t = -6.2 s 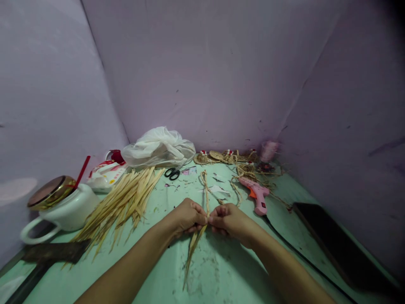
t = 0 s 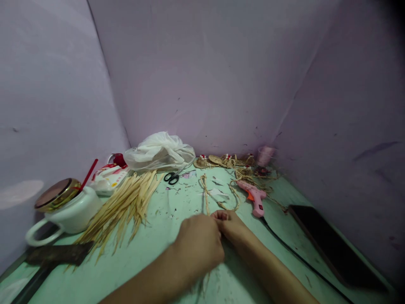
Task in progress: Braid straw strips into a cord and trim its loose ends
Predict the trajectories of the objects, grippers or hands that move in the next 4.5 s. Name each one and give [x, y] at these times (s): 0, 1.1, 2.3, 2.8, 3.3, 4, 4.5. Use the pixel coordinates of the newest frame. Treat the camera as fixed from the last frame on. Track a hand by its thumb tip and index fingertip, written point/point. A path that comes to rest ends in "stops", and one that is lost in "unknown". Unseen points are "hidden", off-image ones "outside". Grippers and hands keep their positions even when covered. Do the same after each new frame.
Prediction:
left hand: [218, 239]/[218, 240] [205, 224]/[208, 229] [205, 226]/[204, 229] [210, 234]/[211, 231] unknown

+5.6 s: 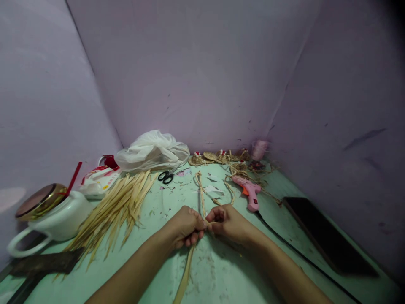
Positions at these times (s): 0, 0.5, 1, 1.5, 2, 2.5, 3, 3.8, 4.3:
left hand: [207, 226]/[204, 230] [205, 228]/[206, 232] [207, 225]/[205, 229] [202, 229]/[204, 232] [207, 227]/[208, 231] [209, 231]/[204, 232] [208, 229]/[202, 230] [203, 244]/[205, 244] [207, 232]/[207, 238]
right hand: [210, 231]/[208, 225] [213, 233]/[210, 236] [220, 231]/[219, 232] [208, 238]/[203, 243] [205, 234]/[207, 232] [212, 233]/[215, 236] [209, 222]/[211, 224] [205, 228]/[207, 229] [206, 229]/[207, 229]

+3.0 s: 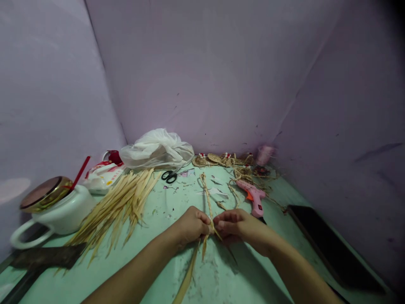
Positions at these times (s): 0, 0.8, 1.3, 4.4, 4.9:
flat straw strip: hidden hidden hidden [175, 192] [167, 188]
left hand: [212, 232]/[207, 233] [208, 247]/[209, 247] [213, 235]/[212, 242] unknown
right hand: [215, 225]/[216, 227] [210, 231]/[211, 232] [211, 233]/[212, 232] [163, 165]/[162, 168] [157, 150]/[157, 151]

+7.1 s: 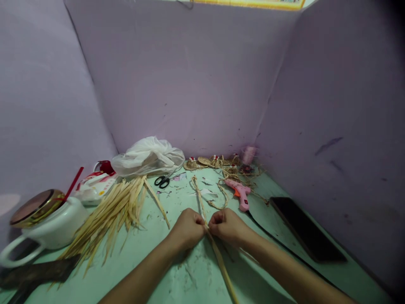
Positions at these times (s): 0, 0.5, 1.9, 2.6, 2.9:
flat straw strip: [221, 266] [190, 262] hidden hidden hidden
left hand: [203, 232]/[203, 235] [207, 226]/[205, 232] [205, 235]/[205, 241] [206, 225]/[208, 228] [209, 237]/[210, 239]
right hand: [213, 232]/[211, 234] [205, 225]/[209, 225] [207, 232]/[212, 230] [206, 232]/[210, 228] [206, 232]/[210, 233]

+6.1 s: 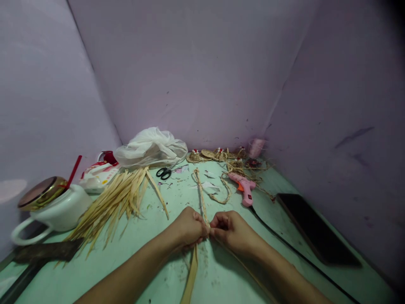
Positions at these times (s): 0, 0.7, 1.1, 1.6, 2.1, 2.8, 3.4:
flat straw strip: [158, 193] [158, 193] [158, 193] [151, 183] [238, 208] [228, 263] [234, 267]
right hand: [211, 232]/[212, 235] [221, 222]/[226, 226] [193, 193]/[195, 197] [148, 175]/[152, 173] [206, 165]/[207, 162] [214, 223]/[211, 228] [212, 226]/[215, 233]

